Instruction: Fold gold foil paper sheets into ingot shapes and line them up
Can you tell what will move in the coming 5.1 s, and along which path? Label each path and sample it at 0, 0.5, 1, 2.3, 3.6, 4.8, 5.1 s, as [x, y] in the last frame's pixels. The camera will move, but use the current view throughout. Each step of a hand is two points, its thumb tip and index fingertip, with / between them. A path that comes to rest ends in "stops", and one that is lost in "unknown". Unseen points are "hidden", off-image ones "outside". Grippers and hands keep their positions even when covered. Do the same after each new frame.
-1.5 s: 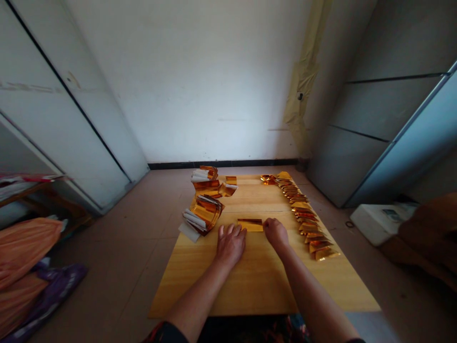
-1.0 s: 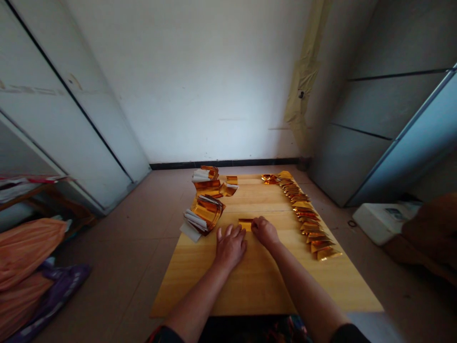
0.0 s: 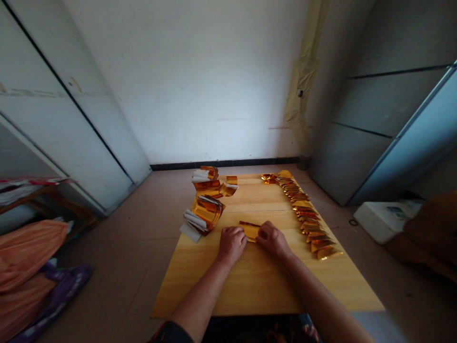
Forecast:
gold foil paper sheet: [251, 232] [250, 231] [251, 235] [251, 235] [251, 237] stops
left hand: [245, 237]/[245, 240] [241, 237]/[243, 219] [241, 243]/[246, 240] [247, 256]/[249, 250] [249, 254]/[251, 245] [249, 252]/[250, 245] [244, 249]/[249, 245]
right hand: [260, 237]/[258, 236] [256, 237]/[256, 232] [262, 242]/[258, 243] [260, 242]/[259, 245] [266, 249]/[259, 245] [254, 242]/[251, 239] [252, 243]/[250, 240]

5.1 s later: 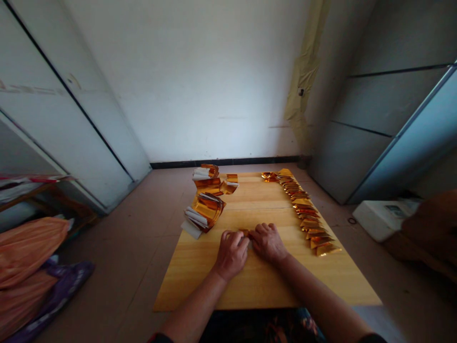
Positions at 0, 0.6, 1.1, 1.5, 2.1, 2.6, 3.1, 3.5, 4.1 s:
left hand: [244, 245]/[250, 242] [248, 248]/[249, 246] [253, 249]/[251, 245] [250, 244]/[249, 248] [252, 255]/[253, 250] stops
right hand: [253, 239]/[251, 237] [263, 248]/[258, 242] [260, 245]/[259, 244] [264, 246]/[260, 244] [262, 245]/[259, 245] [259, 241]/[260, 243] [259, 240]/[260, 242] [262, 239]/[260, 239] [261, 236]/[259, 235]

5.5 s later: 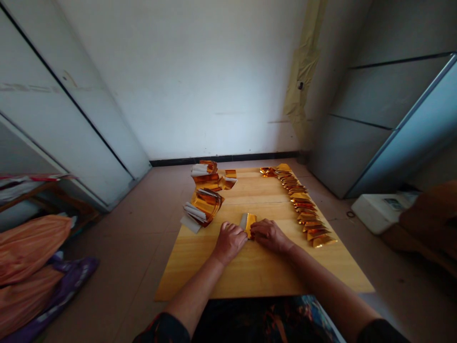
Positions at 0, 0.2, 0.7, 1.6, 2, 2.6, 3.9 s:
left hand: [247, 236]/[246, 238] [246, 234]/[245, 238] [245, 233]/[244, 238] [241, 241]/[247, 242] [243, 245]/[247, 241] [247, 246]/[249, 239] [238, 229]/[242, 230]

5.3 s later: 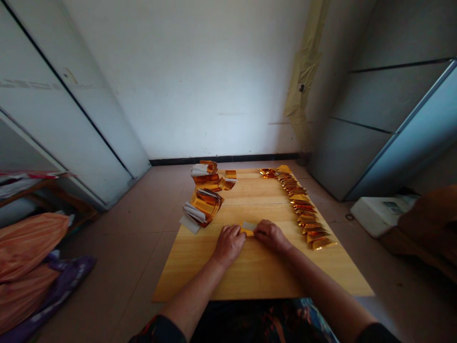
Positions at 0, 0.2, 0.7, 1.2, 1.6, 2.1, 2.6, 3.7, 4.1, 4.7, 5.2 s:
left hand: [244, 236]/[245, 238] [242, 241]/[247, 237] [241, 243]/[246, 239] [242, 244]/[249, 237] [244, 244]/[250, 237] [240, 236]/[245, 236] [238, 236]/[246, 240] [245, 242]/[246, 237] [246, 244]/[245, 240] [243, 242]/[249, 229] [246, 243]/[246, 239]
right hand: [257, 233]/[254, 235] [256, 232]/[254, 233] [254, 230]/[256, 231] [258, 229]/[256, 230] [256, 232]/[255, 229] [254, 240]/[251, 242] [255, 243]/[251, 240] [249, 241]/[245, 246] [250, 242]/[248, 244] [249, 236]/[249, 238] [252, 235]/[250, 237]

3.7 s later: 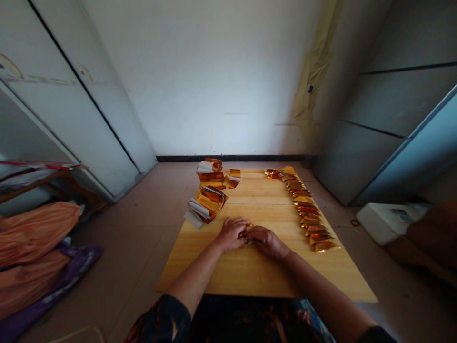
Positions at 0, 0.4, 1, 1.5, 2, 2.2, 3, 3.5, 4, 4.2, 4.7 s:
left hand: [247, 240]/[249, 235] [249, 242]/[248, 238] [246, 240]/[252, 228] [248, 241]/[248, 237] [248, 236]/[250, 226] [248, 235]/[250, 222] [241, 233]/[248, 226] [246, 234]/[248, 226] [246, 233]/[247, 226] [245, 234]/[246, 227] [244, 234]/[248, 232]
right hand: [252, 239]/[247, 243] [252, 240]/[250, 242] [251, 234]/[252, 237] [255, 233]/[252, 235] [254, 236]/[250, 238] [254, 239]/[249, 239] [251, 238]/[252, 239] [254, 235]/[255, 237] [253, 233]/[254, 235] [253, 233]/[252, 235] [258, 232]/[256, 233]

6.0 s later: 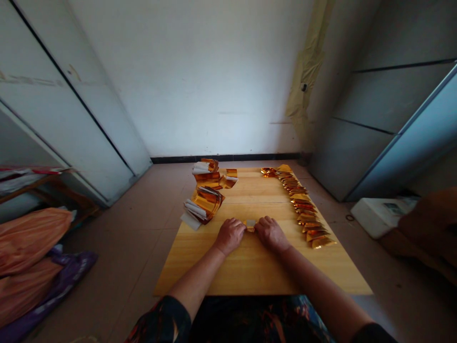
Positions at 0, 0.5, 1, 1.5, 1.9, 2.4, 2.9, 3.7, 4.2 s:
left hand: [244, 229]/[246, 231] [241, 225]/[246, 223] stops
right hand: [256, 229]/[257, 232] [258, 225]/[257, 228] [259, 222]/[258, 220] [260, 222]/[259, 224] [259, 223]/[258, 223] [258, 222]/[258, 223] [259, 223]/[258, 225] [254, 221]/[252, 222] [248, 223]/[254, 221]

